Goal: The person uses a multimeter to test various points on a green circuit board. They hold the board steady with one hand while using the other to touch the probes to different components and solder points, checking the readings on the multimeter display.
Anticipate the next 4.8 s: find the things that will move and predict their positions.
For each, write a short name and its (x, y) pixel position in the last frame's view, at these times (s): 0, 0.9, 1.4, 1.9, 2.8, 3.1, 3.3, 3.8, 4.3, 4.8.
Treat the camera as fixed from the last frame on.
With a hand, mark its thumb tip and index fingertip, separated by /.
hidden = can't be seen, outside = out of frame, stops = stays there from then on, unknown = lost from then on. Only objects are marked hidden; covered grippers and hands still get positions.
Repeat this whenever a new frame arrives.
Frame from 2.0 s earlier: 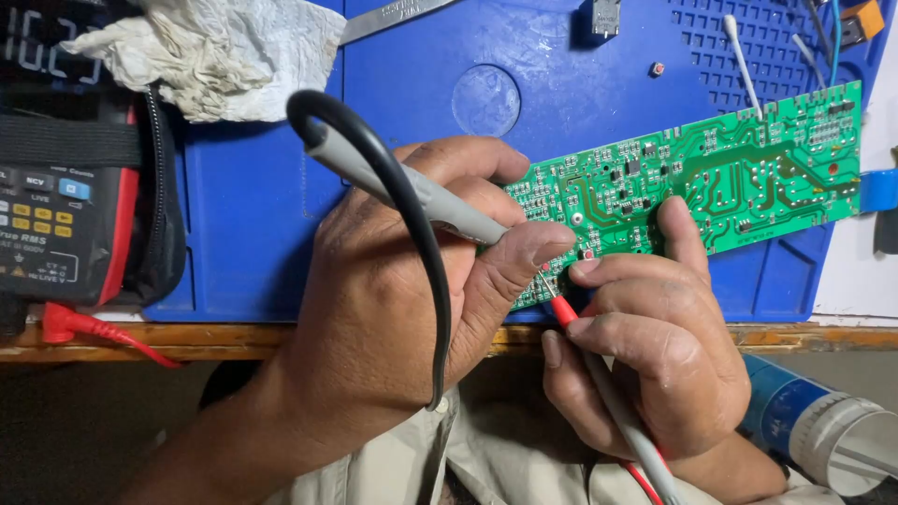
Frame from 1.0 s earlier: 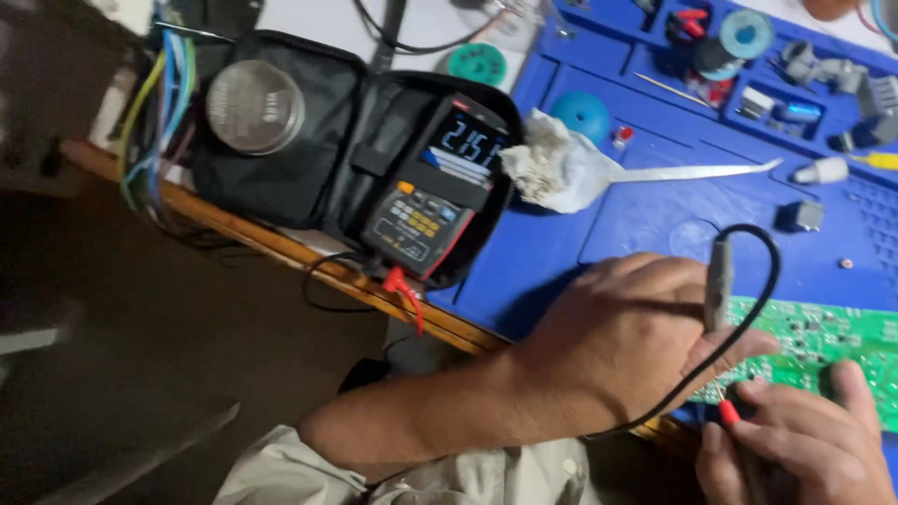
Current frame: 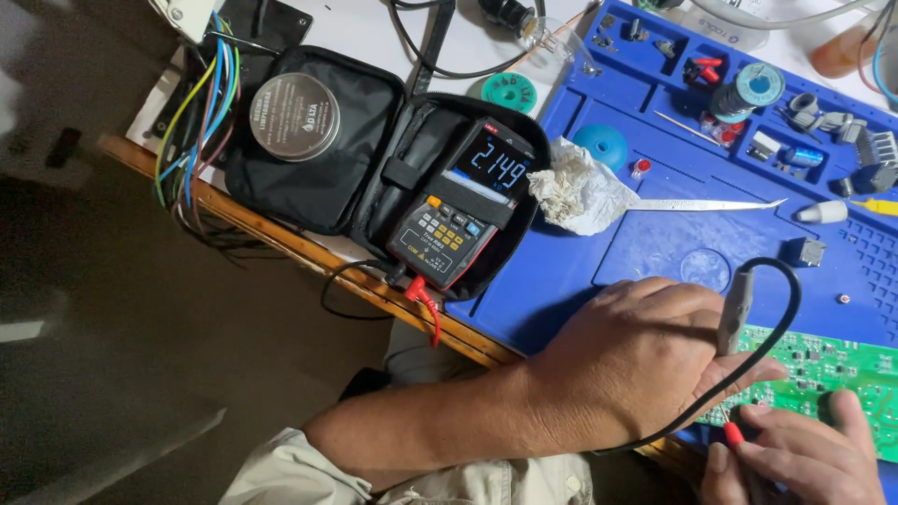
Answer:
gray test probe with black cable: (734, 317) (729, 322) (673, 311) (662, 328) (657, 333) (661, 336) (656, 341) (654, 349) (657, 347) (659, 355)
red-tipped test probe with red cable: (751, 476) (754, 501) outside outside outside outside outside outside stops
left hand: (778, 369)/(705, 354) (778, 369)/(712, 354) (768, 378)/(725, 365) (773, 389)/(732, 365) (775, 392)/(725, 365) (779, 391)/(727, 364) (777, 395)/(730, 365) (769, 394)/(734, 373) (773, 398)/(727, 371) (777, 406)/(724, 384)
right hand: (719, 433)/(747, 454) (717, 449)/(752, 453) (731, 477)/(769, 485) (747, 459)/(777, 464) (739, 459)/(766, 463) (742, 459)/(772, 464) (742, 461)/(771, 465) (746, 462)/(773, 468) stops

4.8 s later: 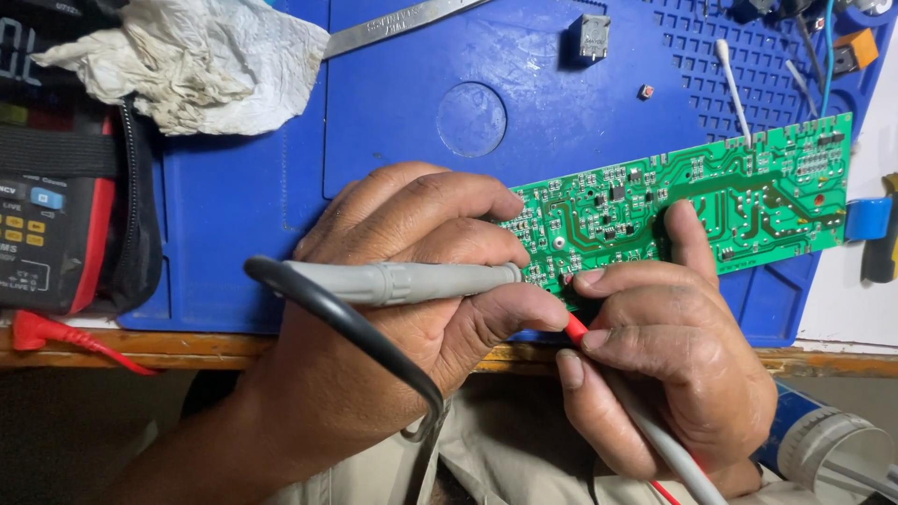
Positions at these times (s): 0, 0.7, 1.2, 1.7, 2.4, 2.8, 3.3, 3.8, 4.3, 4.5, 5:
gray test probe with black cable: (403, 283) (407, 287) (412, 292) (495, 257) (501, 248) (497, 250) (493, 248) outside outside outside (416, 462)
red-tipped test probe with red cable: (637, 408) (636, 406) (636, 409) (615, 333) (614, 329) (613, 333) (616, 338) (623, 313) (624, 308) (623, 315) (653, 429)
left hand: (549, 313)/(514, 275) (559, 310)/(526, 263) (563, 313)/(521, 260) (536, 292)/(506, 266) (544, 284)/(504, 257) (541, 289)/(497, 262) (539, 281)/(497, 259) outside outside outside (518, 401)/(503, 330)
right hand: (572, 351)/(596, 352) (572, 350)/(597, 345) (572, 349)/(594, 346) (593, 318)/(585, 288) (591, 311)/(609, 315) (590, 311)/(607, 307) (584, 314)/(609, 310) (595, 307)/(611, 303) (597, 300)/(616, 293) (596, 303)/(619, 292) (579, 355)/(601, 356)

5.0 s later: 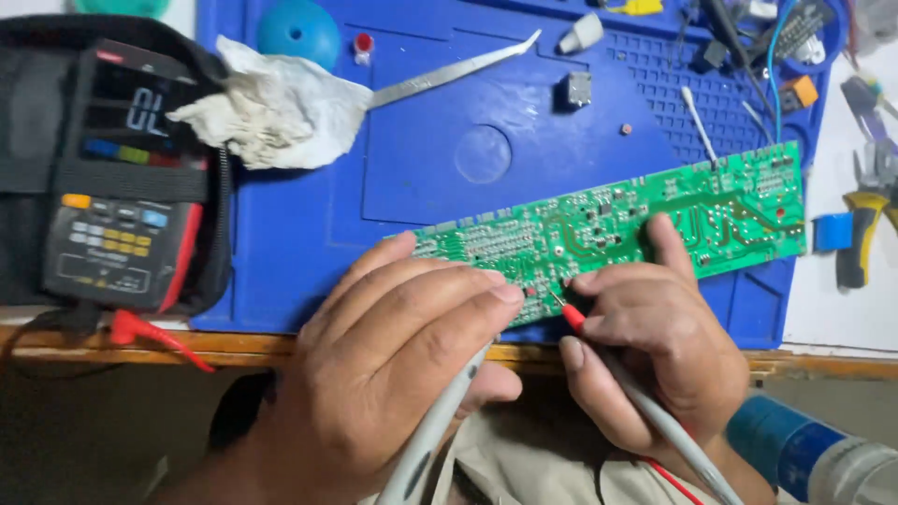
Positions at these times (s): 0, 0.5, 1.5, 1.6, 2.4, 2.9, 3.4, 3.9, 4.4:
gray test probe with black cable: (441, 418) (458, 390) (453, 390) (453, 391) (453, 392) (451, 392) (464, 413) (471, 389) (450, 405)
red-tipped test probe with red cable: (641, 400) (640, 389) (639, 387) (637, 387) (635, 388) (640, 392) (635, 395) (609, 326) (644, 407)
left hand: (524, 372)/(509, 306) (535, 335)/(527, 312) (529, 328)/(521, 312) (528, 330)/(521, 312) (529, 326)/(521, 309) (527, 328)/(521, 309) (538, 340)/(532, 318) (528, 352)/(520, 318) (529, 339)/(522, 319)
right hand: (576, 342)/(594, 339) (578, 345)/(597, 334) (576, 343)/(595, 335) (573, 343)/(592, 336) (569, 343)/(590, 332) (574, 346)/(594, 339) (580, 348)/(598, 343) (587, 312)/(607, 317) (573, 352)/(592, 352)

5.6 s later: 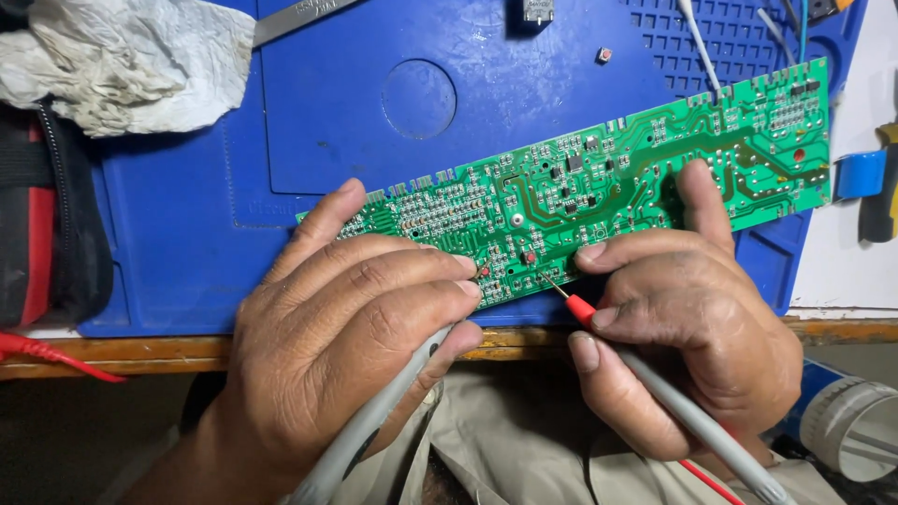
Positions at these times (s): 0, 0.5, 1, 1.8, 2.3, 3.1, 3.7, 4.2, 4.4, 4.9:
gray test probe with black cable: (379, 407) (381, 405) (372, 409) (357, 406) (348, 404) (354, 400) (353, 399) (358, 394) (358, 393) (364, 404)
left hand: (474, 317)/(467, 304) (478, 317)/(471, 305) (476, 323)/(462, 304) (471, 327)/(459, 308) (465, 334)/(458, 303) (475, 333)/(463, 303) (476, 332)/(458, 306) (480, 338)/(465, 296) (478, 332)/(462, 297) (489, 339)/(477, 304)

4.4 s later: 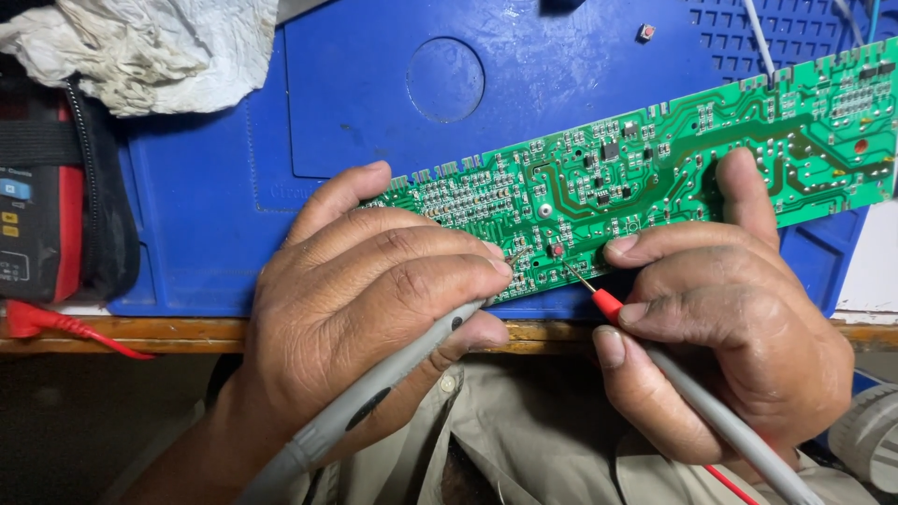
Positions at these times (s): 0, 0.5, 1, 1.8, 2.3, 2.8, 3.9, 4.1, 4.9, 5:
gray test probe with black cable: (382, 379) (387, 390) (390, 397) (390, 405) (386, 385) (380, 378) (372, 385) (379, 390) (386, 401) (386, 402)
left hand: (507, 321)/(491, 284) (518, 329)/(507, 291) (511, 335)/(500, 299) (513, 323)/(500, 294) (507, 323)/(489, 281) (504, 317)/(487, 281) (493, 335)/(490, 291) (501, 341)/(494, 296) (499, 339)/(491, 303) (495, 339)/(489, 304)

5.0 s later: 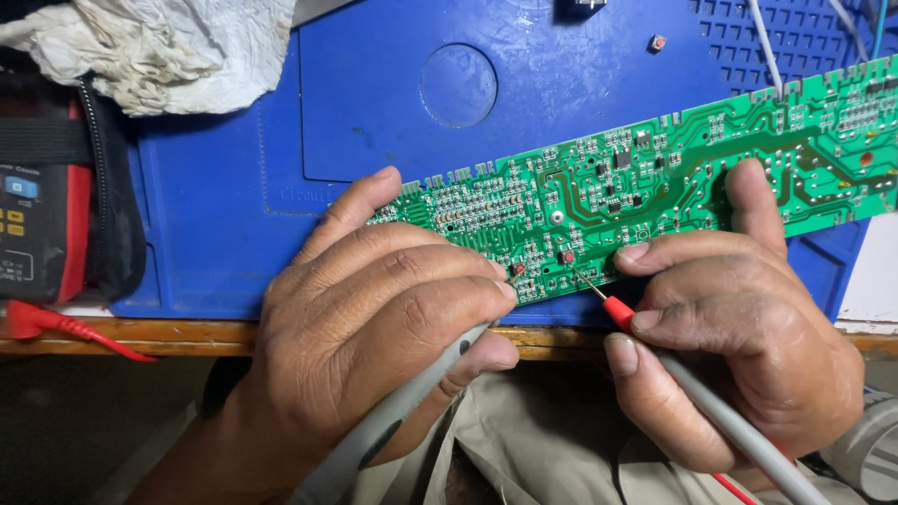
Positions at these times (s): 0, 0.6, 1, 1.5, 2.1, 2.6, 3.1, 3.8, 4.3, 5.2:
gray test probe with black cable: (397, 407) (415, 417) (416, 422) (418, 423) (437, 431) (439, 431) (429, 425) (424, 425) stops
left hand: (507, 345)/(500, 310) (521, 344)/(495, 312) (514, 342)/(488, 320) (511, 349)/(489, 323) (505, 337)/(511, 318) (530, 337)/(506, 319) (525, 346)/(495, 323) (516, 344)/(491, 324) stops

